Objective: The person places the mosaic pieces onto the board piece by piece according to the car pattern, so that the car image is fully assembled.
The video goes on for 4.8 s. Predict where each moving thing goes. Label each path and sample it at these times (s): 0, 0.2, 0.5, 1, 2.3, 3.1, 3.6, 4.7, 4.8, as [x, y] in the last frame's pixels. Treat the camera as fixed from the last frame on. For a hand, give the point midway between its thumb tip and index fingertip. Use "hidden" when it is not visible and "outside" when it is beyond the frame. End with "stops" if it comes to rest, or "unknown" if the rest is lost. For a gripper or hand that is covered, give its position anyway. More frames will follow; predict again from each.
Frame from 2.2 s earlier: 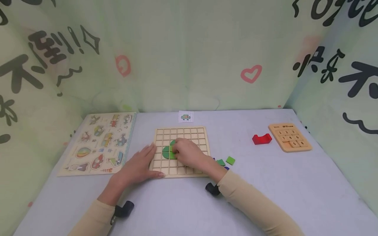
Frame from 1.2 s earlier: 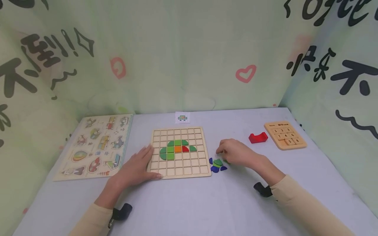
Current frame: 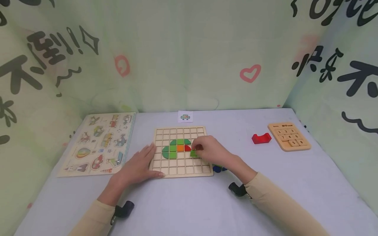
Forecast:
light green square tile: [194, 154] [185, 154] [181, 154] stops
light green square tile: hidden hidden hidden hidden [219, 163] [206, 153] [187, 153] stops
right hand: [199, 151] [191, 151] [186, 151] [194, 154] [221, 161] [211, 152] [194, 151] [224, 158] [225, 159]

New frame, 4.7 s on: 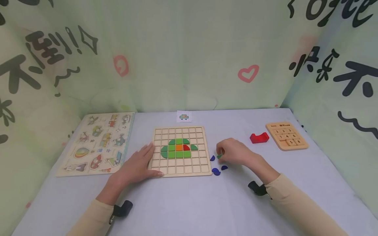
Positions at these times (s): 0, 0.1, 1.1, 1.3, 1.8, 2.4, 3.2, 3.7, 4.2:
dark green quarter-circle tile: [219, 156] [219, 157] [202, 152] [196, 152] stops
blue semicircle tile: [213, 158] [213, 158] [213, 158] [213, 158] [213, 158] [213, 158] [213, 158] [209, 157] [187, 161]
right hand: [222, 157] [223, 158] [207, 150] [202, 150] [201, 151] [201, 152] [215, 154] [214, 157] [194, 161]

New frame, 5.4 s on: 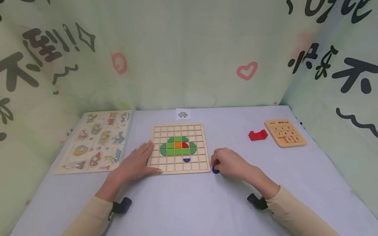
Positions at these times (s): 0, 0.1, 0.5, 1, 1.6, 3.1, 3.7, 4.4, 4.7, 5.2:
blue semicircle tile: [216, 168] [216, 168] [216, 168] [218, 166] [208, 159] [186, 157] stops
blue semicircle tile: [214, 171] [214, 171] [214, 171] [214, 171] [214, 171] [214, 171] [215, 172] [189, 161] [173, 160] [170, 161]
right hand: [218, 167] [218, 167] [211, 158] [221, 164] [212, 158] [207, 160] [218, 172] [195, 161] [180, 159] [175, 159]

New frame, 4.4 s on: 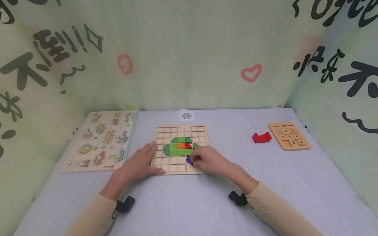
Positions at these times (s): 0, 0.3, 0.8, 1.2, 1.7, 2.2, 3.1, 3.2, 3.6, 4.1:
blue semicircle tile: [192, 163] [176, 161] [173, 161] stops
blue semicircle tile: hidden [227, 166] [227, 166] [227, 166] [226, 166] [225, 166] [206, 158] [201, 157] [180, 156] [173, 160]
right hand: [198, 162] [183, 160] [178, 160] [190, 157] [221, 161] [228, 165] [211, 156] [206, 156] [186, 155] [178, 156]

